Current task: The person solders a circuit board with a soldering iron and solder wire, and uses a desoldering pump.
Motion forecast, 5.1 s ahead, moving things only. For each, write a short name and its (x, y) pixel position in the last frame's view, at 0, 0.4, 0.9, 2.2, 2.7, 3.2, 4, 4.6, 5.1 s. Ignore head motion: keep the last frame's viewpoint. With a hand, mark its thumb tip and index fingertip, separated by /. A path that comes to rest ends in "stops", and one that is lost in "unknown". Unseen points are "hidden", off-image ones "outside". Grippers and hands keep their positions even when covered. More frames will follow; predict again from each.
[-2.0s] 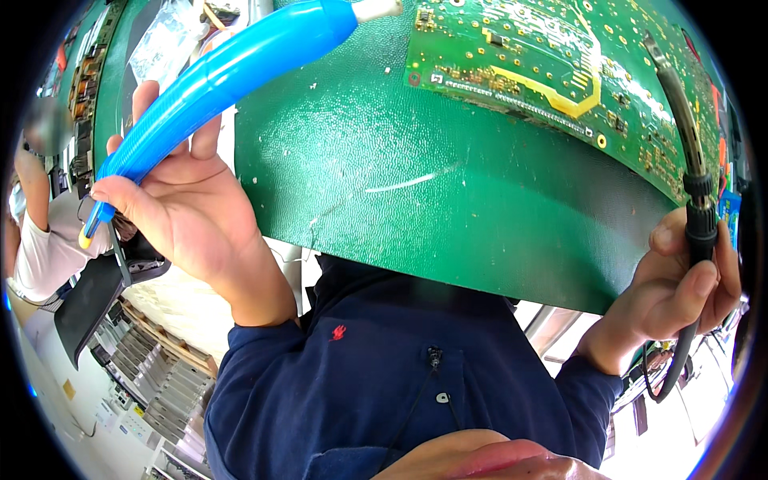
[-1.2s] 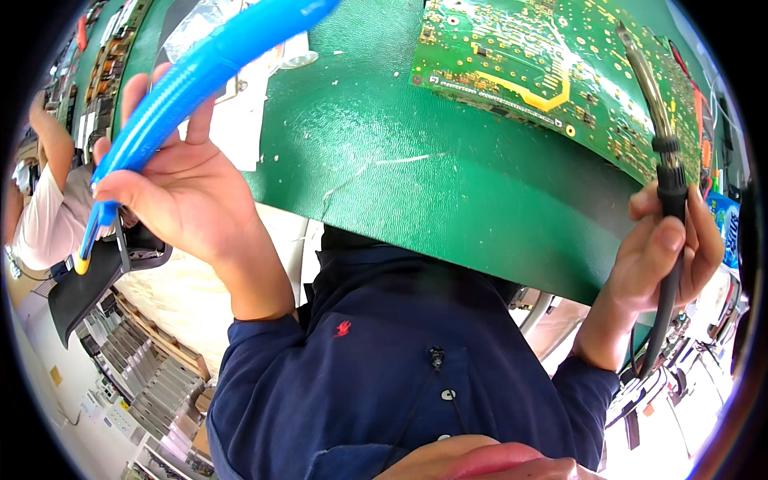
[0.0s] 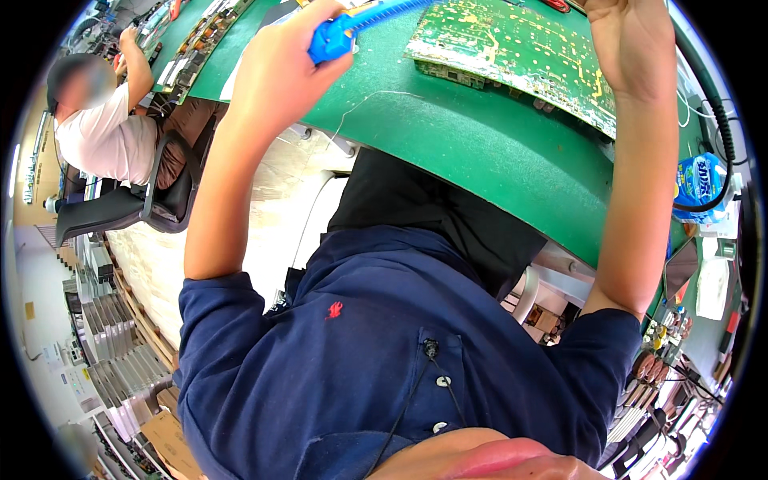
blue desoldering pump: (324, 46) (388, 48) (485, 32) (314, 38) (314, 27) stops
soldering iron with black handle: hidden outside outside (613, 10) hidden hidden (528, 96) (521, 101) (516, 101)
solder wire: (366, 97) (366, 97) (366, 97) (366, 97) (366, 97) (377, 80) (422, 71) (428, 74) (428, 67)
left hand: (356, 43)/(343, 18) (398, 44)/(400, 20) (473, 16)/(482, 4) (320, 6)/(300, 6) (351, 41)/(343, 24) (364, 80)/(378, 69) (402, 75)/(407, 59) (404, 82)/(413, 66) (413, 76)/(418, 62)

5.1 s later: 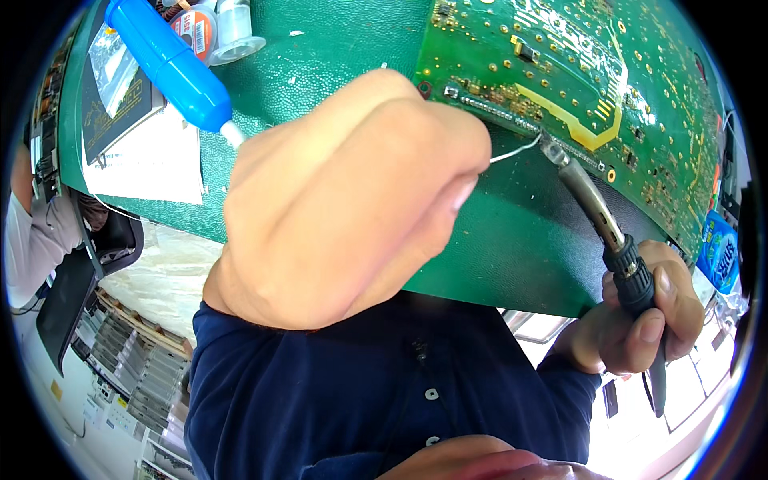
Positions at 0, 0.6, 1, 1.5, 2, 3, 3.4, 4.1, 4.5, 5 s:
soldering iron with black handle: (625, 264) (621, 260) (619, 260) (618, 259) (615, 259) stops
solder wire: (497, 158) (489, 152) (489, 153) (488, 150) (485, 151) (487, 144) (488, 143) (487, 140) (487, 140) (450, 132)
left hand: (442, 160)/(470, 142) (433, 155)/(458, 136) (432, 161)/(458, 137) (436, 158)/(460, 139) (430, 150)/(454, 136) (433, 143)/(456, 129) (433, 143)/(456, 129) (431, 142)/(462, 126) (429, 145)/(456, 126) (413, 135)/(439, 116)
right hand: (655, 332)/(665, 273) (644, 333)/(662, 270) (647, 333)/(659, 270) (645, 331)/(659, 270) (641, 331)/(658, 273) (644, 324)/(654, 273) (645, 326)/(653, 272) (639, 329)/(651, 274) (638, 330)/(654, 271) (644, 322)/(652, 268)

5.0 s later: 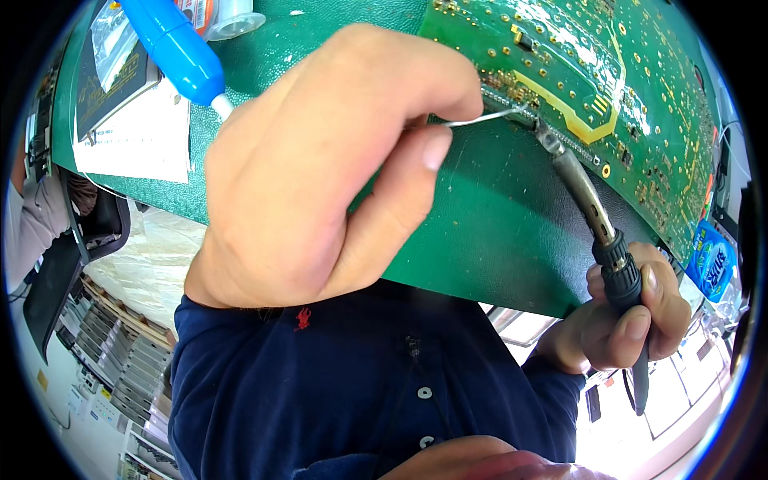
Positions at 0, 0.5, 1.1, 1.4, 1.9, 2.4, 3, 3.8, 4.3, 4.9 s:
blue desoldering pump: (156, 22) (156, 22) (156, 22) (156, 22) outside (121, 11) outside (497, 119) (546, 222) (528, 156)
soldering iron with black handle: (614, 256) (619, 251) (618, 228) (620, 224) (610, 216) (614, 219) (617, 220) (619, 226) stops
solder wire: (462, 122) (467, 203) (331, 233) stops
left hand: (426, 120)/(458, 101) (380, 224)/(416, 216) (382, 237)/(418, 211) (189, 199)/(161, 128) unknown
right hand: (643, 325)/(653, 271) (647, 308)/(653, 260) (649, 275)/(648, 247) (649, 257)/(644, 236) (641, 249)/(633, 237) (643, 249)/(636, 237) (648, 255)/(640, 242) (648, 255)/(641, 247) (649, 256)/(639, 256) (653, 256)/(636, 249)

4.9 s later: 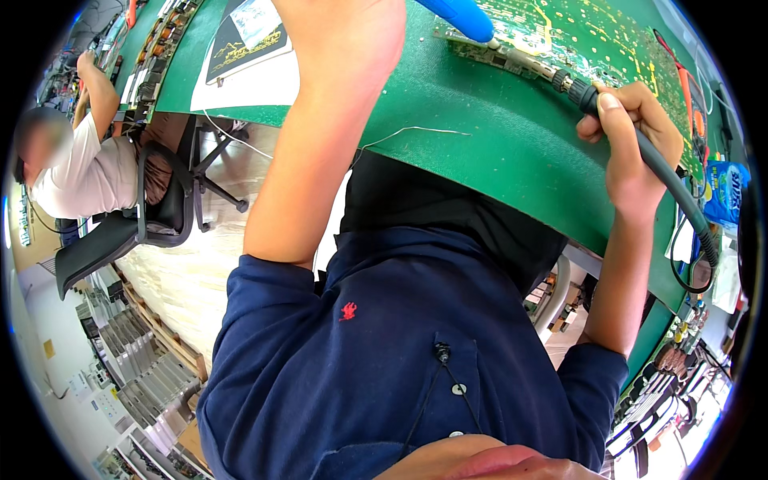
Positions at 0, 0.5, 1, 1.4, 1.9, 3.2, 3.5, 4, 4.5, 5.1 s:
blue desoldering pump: (442, 6) outside (212, 17) (239, 39) (166, 57) (530, 103) (524, 102) (422, 35) (254, 0) (277, 1)
soldering iron with black handle: (572, 88) (572, 88) (625, 83) (630, 100) (640, 78) (666, 95) (671, 109) (689, 66) (661, 51) (646, 38)
left hand: outside outside (121, 83)/outside (138, 109)/(193, 16) (66, 122)/(61, 85) (515, 94)/(548, 72) (553, 112)/(588, 100) (441, 42)/(458, 6) outside outside
right hand: (605, 96)/(598, 106) (603, 96)/(597, 103) (660, 102)/(641, 88) (669, 124)/(648, 94) (675, 114)/(658, 75) unknown

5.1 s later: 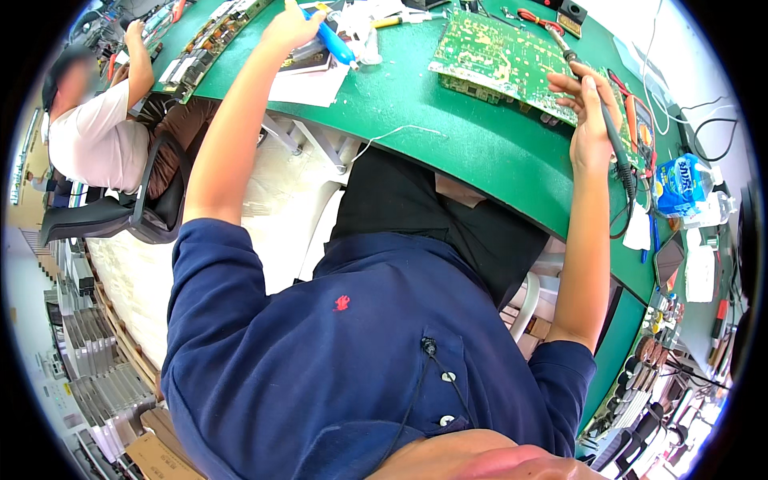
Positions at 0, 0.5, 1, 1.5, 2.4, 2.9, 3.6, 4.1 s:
soldering iron with black handle: (574, 62) (574, 68) (571, 81) (559, 107) (529, 112) stops
solder wire: (391, 131) (425, 121) (437, 94) (447, 70) stops
left hand: (314, 11)/(299, 13) (415, 120)/(420, 116) (421, 35)/(432, 31) (430, 67)/(437, 62) (437, 79)/(441, 67) (436, 80)/(440, 68) unknown
right hand: (594, 80)/(575, 65) (629, 94)/(580, 60) (609, 96)/(586, 78) (577, 99)/(576, 104) (549, 111)/(546, 100) stops

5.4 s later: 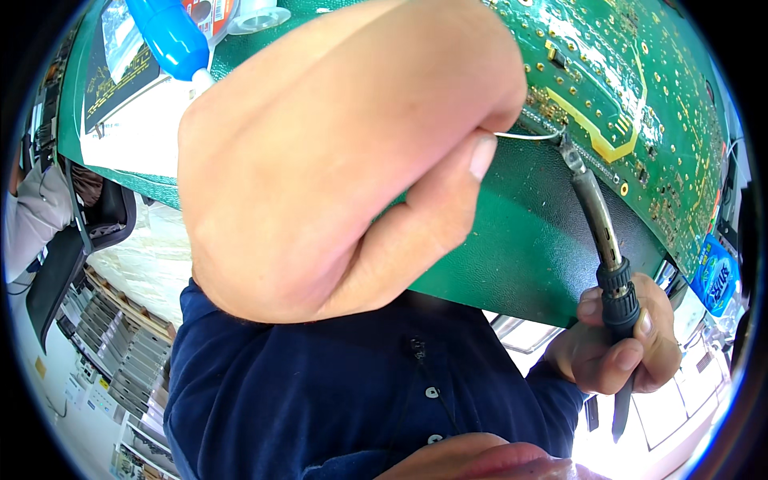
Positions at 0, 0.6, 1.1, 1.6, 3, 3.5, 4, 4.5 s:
soldering iron with black handle: (617, 288) (615, 287) (616, 286) (615, 286) (614, 284) (615, 281) (617, 266) (621, 248)
solder wire: (502, 134) (505, 131) (504, 134) (506, 133) (500, 120) (456, 141) (399, 197) (319, 216)
left hand: (431, 142)/(470, 101) (444, 130)/(481, 102) (444, 131)/(480, 103) (433, 127)/(473, 103) (439, 116)/(478, 94) (373, 136)/(406, 114) (367, 209)/(378, 185) unknown
right hand: (631, 359)/(636, 321) (627, 364)/(638, 320) (629, 355)/(641, 314) (629, 355)/(638, 316) (625, 352)/(641, 313) (634, 343)/(642, 305) (633, 312)/(638, 297) (639, 285)/(633, 285)

